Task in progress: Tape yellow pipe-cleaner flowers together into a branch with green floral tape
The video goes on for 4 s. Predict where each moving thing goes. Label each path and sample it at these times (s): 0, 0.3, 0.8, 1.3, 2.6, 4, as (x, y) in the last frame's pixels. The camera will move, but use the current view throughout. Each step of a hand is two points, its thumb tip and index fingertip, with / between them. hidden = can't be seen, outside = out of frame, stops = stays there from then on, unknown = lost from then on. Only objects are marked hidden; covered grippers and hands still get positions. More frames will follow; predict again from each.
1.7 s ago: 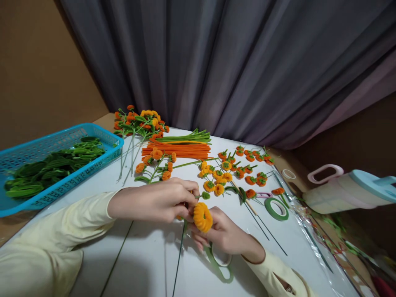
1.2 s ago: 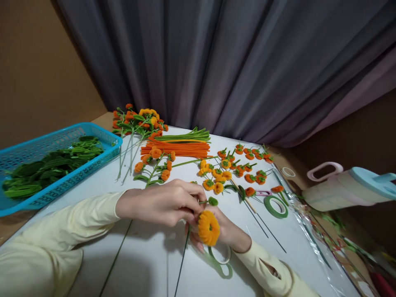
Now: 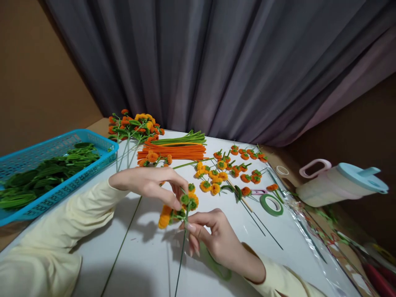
left hand: (181, 209)/(184, 211) (189, 194)/(189, 192) (185, 228)/(196, 214) (193, 218)/(187, 217) (192, 214)/(186, 217) (189, 208)/(182, 212)
right hand: (184, 221)/(192, 247) (185, 223)/(195, 245) (187, 228)/(185, 240) (184, 221)/(185, 235) (192, 220)/(197, 201) (185, 217)/(183, 221)

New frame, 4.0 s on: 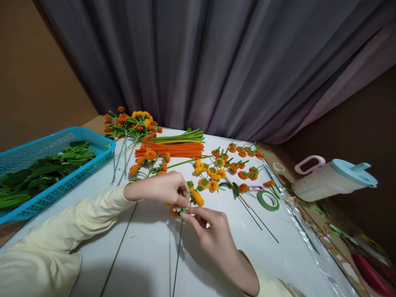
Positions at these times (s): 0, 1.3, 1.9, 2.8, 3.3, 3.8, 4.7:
yellow pipe-cleaner flower branch: (184, 208) (186, 207) (187, 207) (190, 207) (195, 219) (191, 232) (186, 216)
left hand: (189, 205)/(181, 209) (192, 205)/(183, 209) (192, 205)/(183, 209) (195, 205)/(185, 210) (202, 219)/(195, 226) (205, 227)/(193, 243) (194, 201)/(187, 205)
right hand: (185, 214)/(182, 217) (186, 213)/(183, 222) (200, 231)/(187, 226) (195, 216)/(189, 223) (193, 228)/(193, 230) (184, 237)/(186, 247) (185, 220)/(185, 241)

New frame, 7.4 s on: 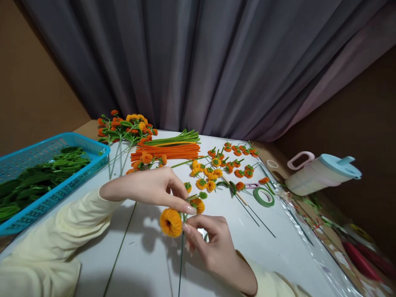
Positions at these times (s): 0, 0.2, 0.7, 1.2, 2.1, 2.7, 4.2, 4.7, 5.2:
yellow pipe-cleaner flower branch: (184, 217) (185, 215) (186, 216) (186, 217) (187, 217) (189, 219) (193, 209) stops
right hand: (185, 223)/(189, 246) (184, 221)/(188, 244) (187, 223)/(189, 244) (185, 221)/(188, 240) (188, 226)/(189, 247) (187, 227)/(186, 234) (194, 219)/(191, 233) (194, 217)/(189, 232) (194, 215)/(190, 231)

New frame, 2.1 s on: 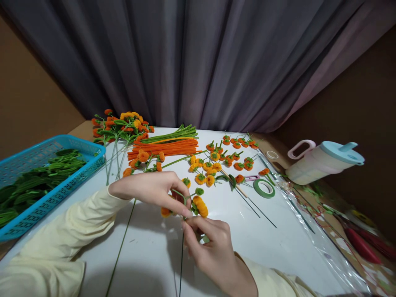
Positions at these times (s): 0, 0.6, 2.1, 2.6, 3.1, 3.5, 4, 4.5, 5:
yellow pipe-cleaner flower branch: (184, 214) (186, 216) (191, 205) stops
right hand: (186, 222)/(187, 243) (184, 223)/(184, 230) (191, 215)/(190, 229) stops

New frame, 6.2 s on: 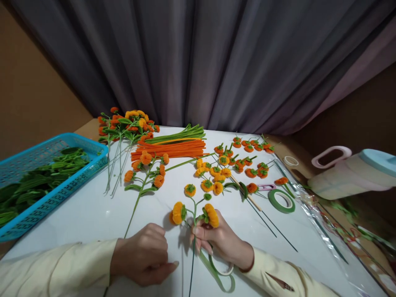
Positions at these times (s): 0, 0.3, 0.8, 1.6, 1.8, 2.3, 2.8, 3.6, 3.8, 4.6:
left hand: (171, 260)/(150, 274) (164, 207)/(166, 216) (202, 199)/(199, 204) (204, 201)/(197, 206) (204, 200)/(199, 207) (206, 209)/(195, 222) (203, 220)/(200, 235) (199, 234)/(187, 242) (200, 226)/(189, 241) (195, 226)/(192, 235)
right hand: (189, 229)/(192, 242) (190, 229)/(190, 240) (189, 228)/(192, 244) (188, 230)/(192, 245) (188, 230)/(190, 244) (187, 231)/(188, 233) (190, 244)/(192, 252) (187, 233)/(193, 260) (185, 230)/(193, 259) (187, 239)/(190, 259)

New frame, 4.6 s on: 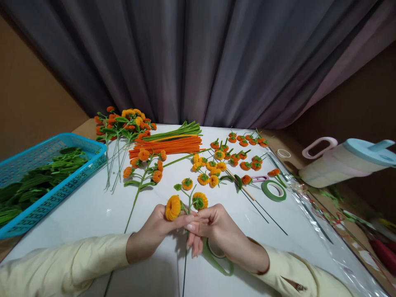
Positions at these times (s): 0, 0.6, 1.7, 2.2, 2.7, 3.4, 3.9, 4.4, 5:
yellow pipe-cleaner flower branch: (189, 214) (188, 215) (188, 211) (193, 229) (190, 225) (187, 214) stops
small green pipe-cleaner leaf: hidden hidden hidden (173, 196) (181, 203) (198, 218) (197, 217) (197, 214) (196, 219)
left hand: (192, 214)/(189, 222) (194, 216)/(178, 231) (192, 215)/(171, 227) (197, 240)/(195, 236) (195, 230)/(180, 240) (193, 214)/(179, 234) (194, 214)/(176, 223) (194, 213)/(179, 224) (194, 214)/(184, 223)

